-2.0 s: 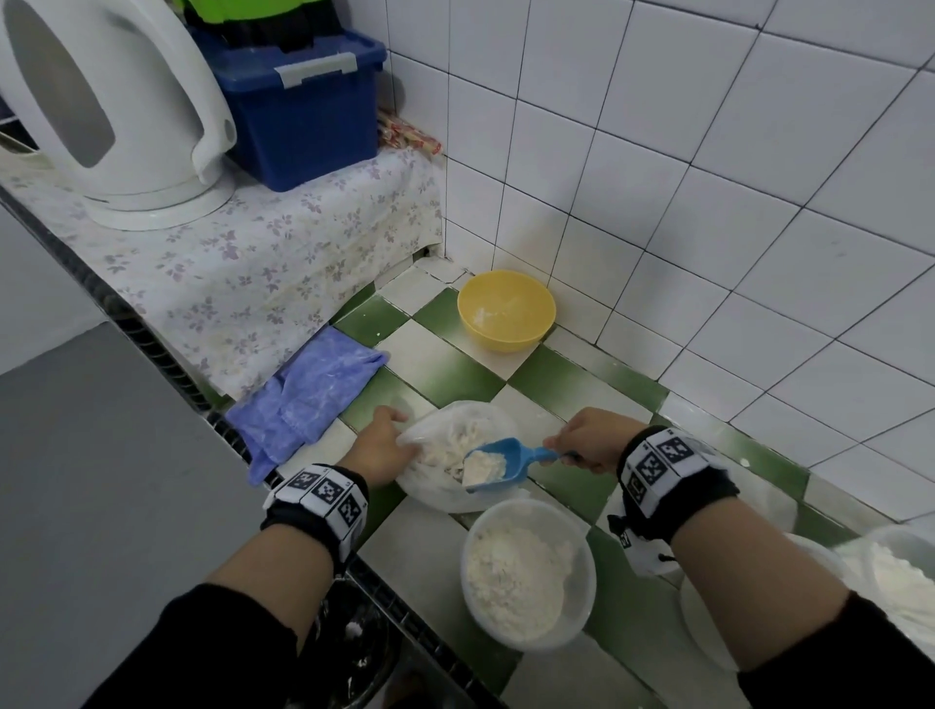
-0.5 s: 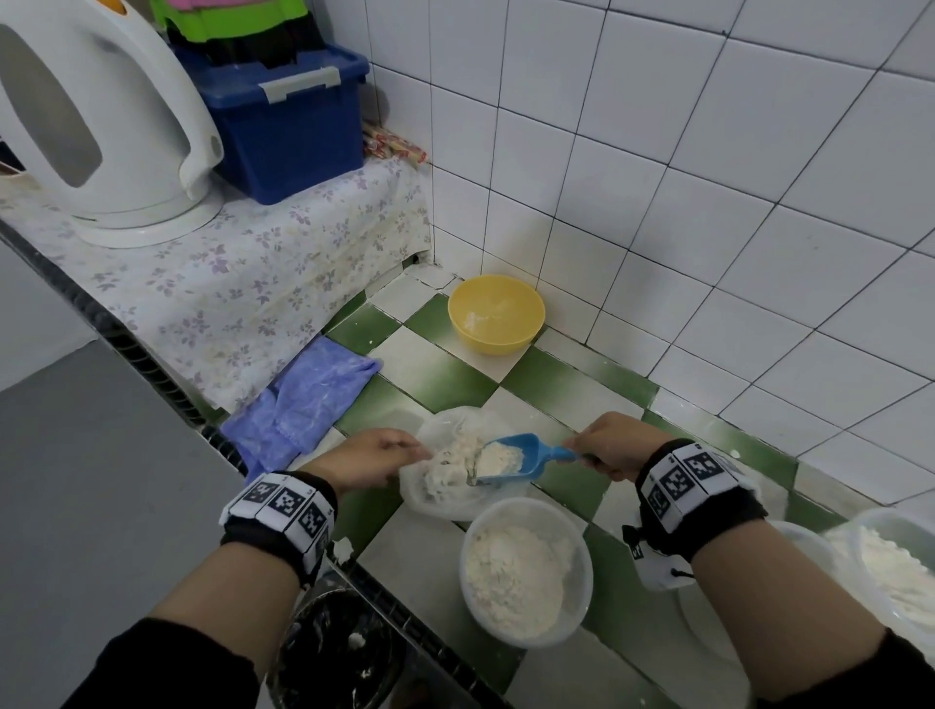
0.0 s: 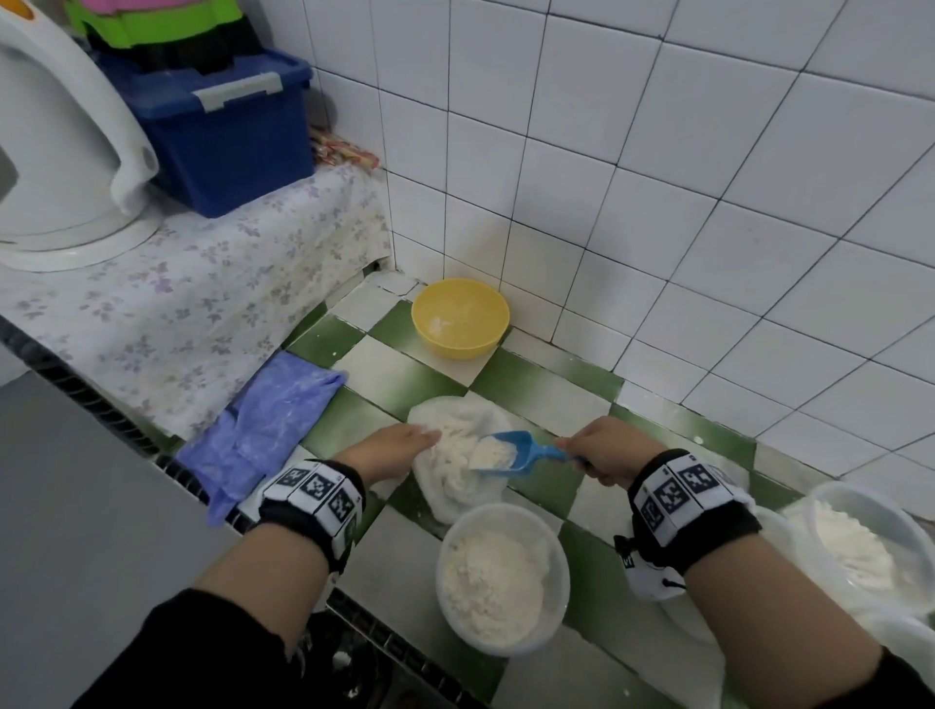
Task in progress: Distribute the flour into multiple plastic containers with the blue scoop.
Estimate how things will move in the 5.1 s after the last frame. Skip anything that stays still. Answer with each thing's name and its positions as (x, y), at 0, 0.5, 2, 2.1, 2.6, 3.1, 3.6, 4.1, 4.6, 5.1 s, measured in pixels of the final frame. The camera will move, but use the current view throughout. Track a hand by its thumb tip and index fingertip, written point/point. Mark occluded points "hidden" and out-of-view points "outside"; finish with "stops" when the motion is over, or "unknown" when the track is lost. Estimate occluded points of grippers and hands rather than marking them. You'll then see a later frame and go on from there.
blue plastic scoop: (513, 453) (511, 456) (507, 457) (507, 455) (510, 439) (523, 431) (525, 447) (530, 454) stops
clear plastic bag of flour: (459, 456) (460, 449) (461, 449) (458, 447) (449, 461) (466, 445) (472, 456) (476, 456) (470, 458) (478, 458)
left hand: (438, 437)/(429, 447) (426, 427)/(402, 450) (432, 426)/(432, 437) (434, 428)/(429, 438) (428, 452)/(412, 440) (447, 440)/(440, 438) (459, 419)/(433, 416) (457, 417)/(455, 434) (465, 418)/(478, 405) (454, 430)/(475, 429)
right hand: (557, 452)/(571, 474) (554, 452)/(566, 475) (543, 455)/(557, 467) (543, 450)/(557, 465) (545, 434)/(557, 456) (555, 430)/(564, 454) (561, 444)/(570, 464) (568, 454)/(578, 478) (565, 449)/(574, 475) (574, 453)/(575, 472)

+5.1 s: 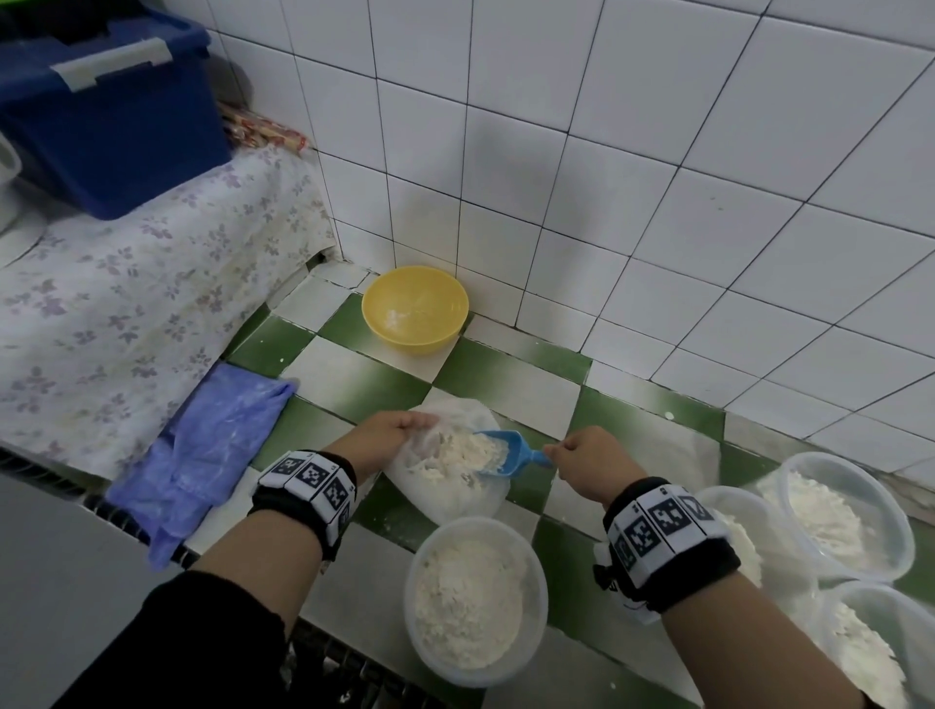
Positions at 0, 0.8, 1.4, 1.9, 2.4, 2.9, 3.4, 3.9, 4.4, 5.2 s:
blue plastic scoop: (507, 453) (495, 452) (492, 471) (481, 459) (486, 439) (483, 443) (484, 446) (483, 448) (496, 442) (522, 624)
clear plastic bag of flour: (447, 460) (442, 465) (432, 451) (429, 444) (434, 449) (443, 454) stops
left hand: (418, 433)/(441, 430) (431, 446)/(435, 422) (419, 481)/(394, 445) (396, 435)/(414, 426) (395, 415)/(382, 455) (412, 425)/(406, 415) (401, 438)/(421, 432) (402, 439)/(420, 427) (397, 443)/(409, 419) (423, 539)/(439, 521)
right hand: (546, 448)/(548, 466) (535, 458)/(537, 485) (534, 464)/(544, 491) (522, 450)/(539, 475) (529, 432)/(533, 460) (519, 441)/(526, 463) (518, 444)/(522, 459) (518, 447)/(523, 472) (542, 442)/(548, 478) (592, 583)/(576, 582)

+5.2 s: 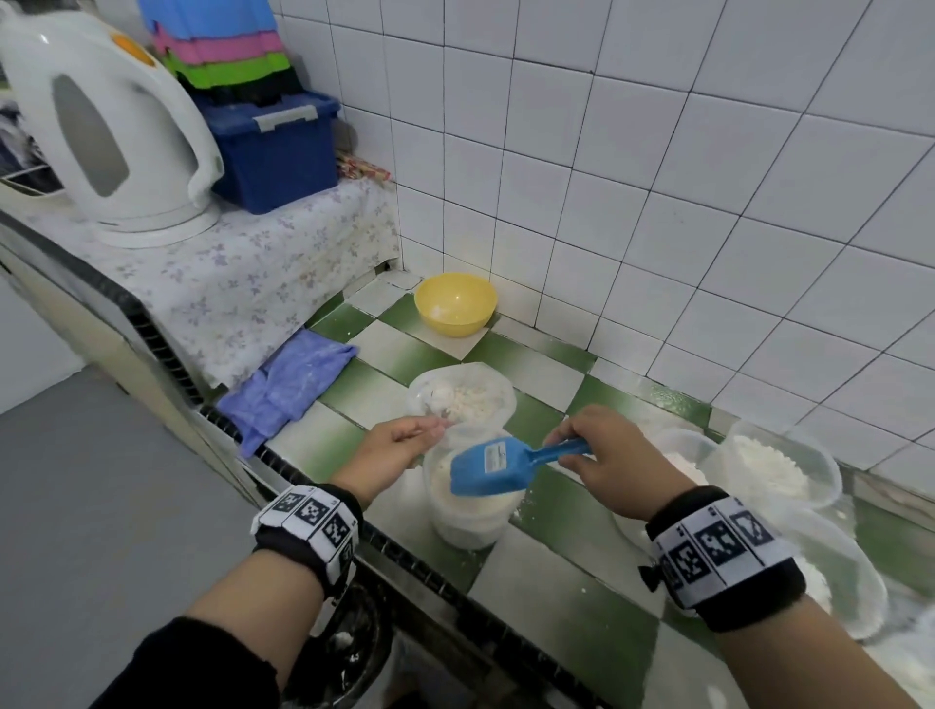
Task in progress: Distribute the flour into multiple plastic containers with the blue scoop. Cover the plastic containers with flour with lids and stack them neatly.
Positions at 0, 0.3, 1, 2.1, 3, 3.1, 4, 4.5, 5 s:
blue plastic scoop: (501, 465) (505, 432) (501, 436) (474, 301) (464, 314) stops
clear plastic container of flour: (470, 504) (470, 504) (470, 504) (470, 504) (470, 504) (470, 504) (667, 650) outside outside
left hand: (441, 431)/(453, 423) (439, 432)/(450, 428) (438, 432)/(447, 430) (427, 386)/(436, 396) (447, 390)/(454, 401) (447, 396)/(457, 403) (655, 587)/(679, 573) outside outside
right hand: (557, 455)/(545, 453) (555, 431)/(550, 438) (534, 419)/(541, 430) (498, 304)/(494, 315) (504, 331)/(508, 326) (518, 345)/(514, 343) (745, 655)/(726, 617) outside outside

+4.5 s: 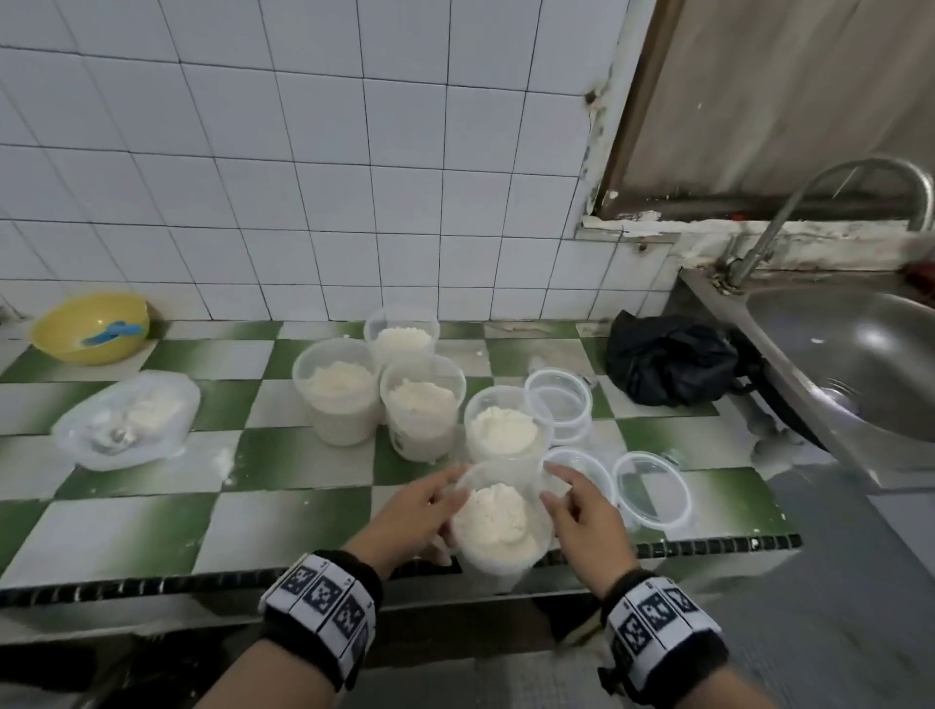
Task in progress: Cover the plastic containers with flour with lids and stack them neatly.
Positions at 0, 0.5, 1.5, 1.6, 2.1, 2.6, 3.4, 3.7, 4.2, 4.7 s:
clear plastic container of flour: (501, 525) (492, 490) (478, 424) (480, 426) (493, 429) (517, 430) (489, 451) (464, 465) stops
round clear plastic lid: (652, 490) (652, 490) (652, 490) (652, 490) (655, 493) (648, 495) (614, 423) (512, 411) (450, 365) (465, 440)
left hand: (468, 491)/(481, 469) (462, 456)/(473, 441) (453, 391)/(459, 380) (455, 389)/(463, 380) (463, 420)/(469, 430) (486, 416)/(480, 422) (442, 432)/(448, 431) (401, 422)/(416, 436) (398, 369)/(405, 384) (427, 438)/(417, 431)
right hand: (543, 497)/(539, 466) (533, 452)/(545, 414) (518, 395)/(531, 368) (518, 401)/(533, 374) (684, 479)/(679, 479) (670, 473)/(677, 464) (650, 390)/(671, 409) (558, 387)/(583, 395) (518, 355)/(511, 357) (510, 426)/(520, 421)

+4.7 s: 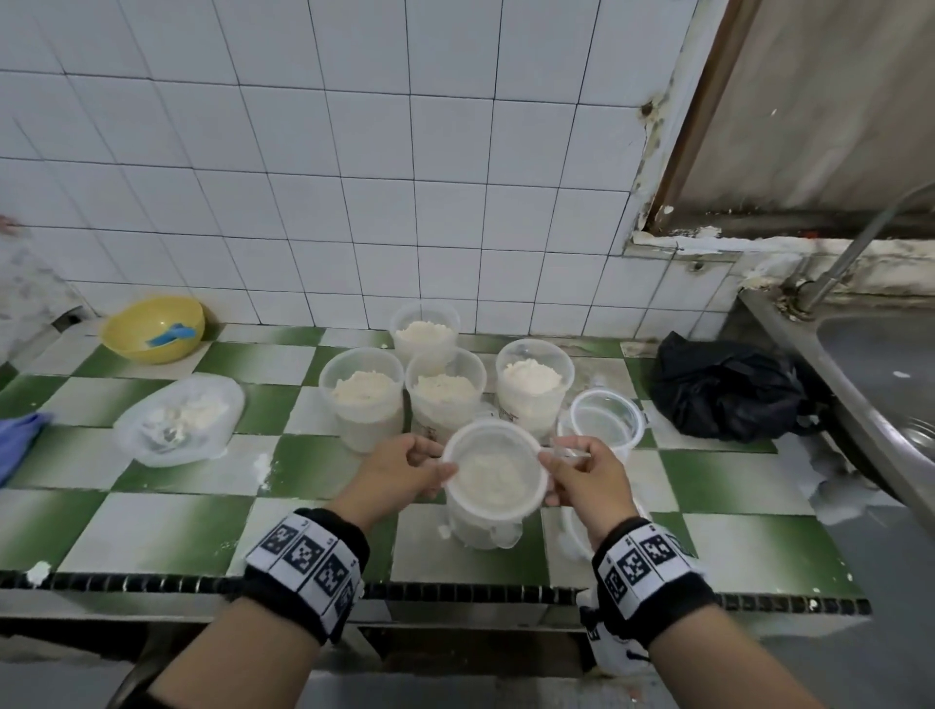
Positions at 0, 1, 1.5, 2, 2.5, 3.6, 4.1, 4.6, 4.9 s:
clear plastic container of flour: (491, 504) (488, 504) (490, 508) (485, 489) (484, 481) (337, 457) (265, 336) (319, 322) (324, 316)
round clear plastic lid: (494, 468) (491, 478) (494, 483) (488, 465) (488, 456) (330, 428) (262, 312) (318, 301) (324, 295)
left hand: (455, 465)/(445, 456) (454, 461)/(453, 478) (457, 452)/(459, 451) (453, 443)/(459, 429) (445, 452)/(447, 447) (287, 420)/(285, 452) (221, 304)/(224, 323) (287, 305)/(294, 305) (294, 304)/(300, 296)
right hand: (542, 457)/(553, 452) (537, 477)/(542, 464) (532, 474)/(528, 449) (527, 481)/(520, 462) (515, 481)/(516, 461) (372, 424)/(385, 440) (296, 321)/(306, 320) (333, 325)/(329, 320) (334, 321)/(342, 323)

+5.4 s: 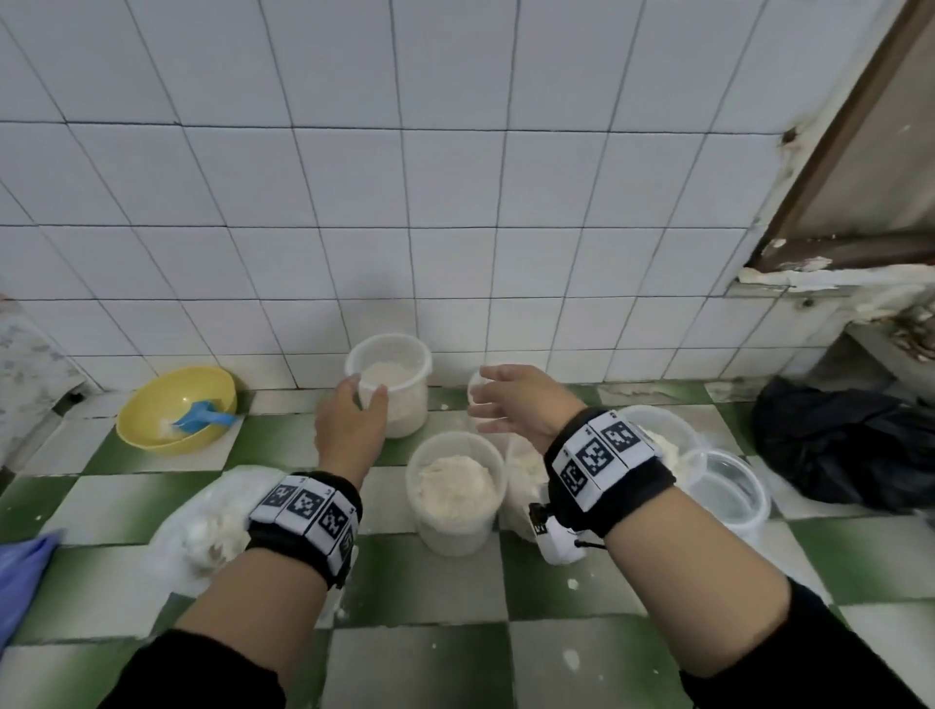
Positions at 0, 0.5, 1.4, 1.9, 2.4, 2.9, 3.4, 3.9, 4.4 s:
clear plastic container of flour: (390, 389) (413, 392) stops
clear plastic container of flour: (665, 447) (648, 464) (678, 611) (694, 617) (704, 621) (712, 634) stops
round clear plastic lid: (842, 691) (842, 691) (842, 691) (768, 632) (796, 606) (833, 527) (823, 572) (776, 626) (745, 625)
left hand: (380, 387)/(361, 376) (542, 479)/(506, 452) (630, 579)/(624, 557) (646, 574)/(650, 555) (656, 572)/(654, 549) (686, 546)/(668, 541) (640, 549)/(649, 547) (638, 586)/(621, 582) (636, 595)/(616, 613)
right hand: (470, 394)/(480, 376) (690, 472)/(694, 451) (729, 594)/(694, 540) (770, 611)/(783, 576) (800, 578)/(805, 563) (819, 497)/(808, 502) (788, 487)/(759, 511) (742, 557)/(738, 535) (718, 566)/(720, 568)

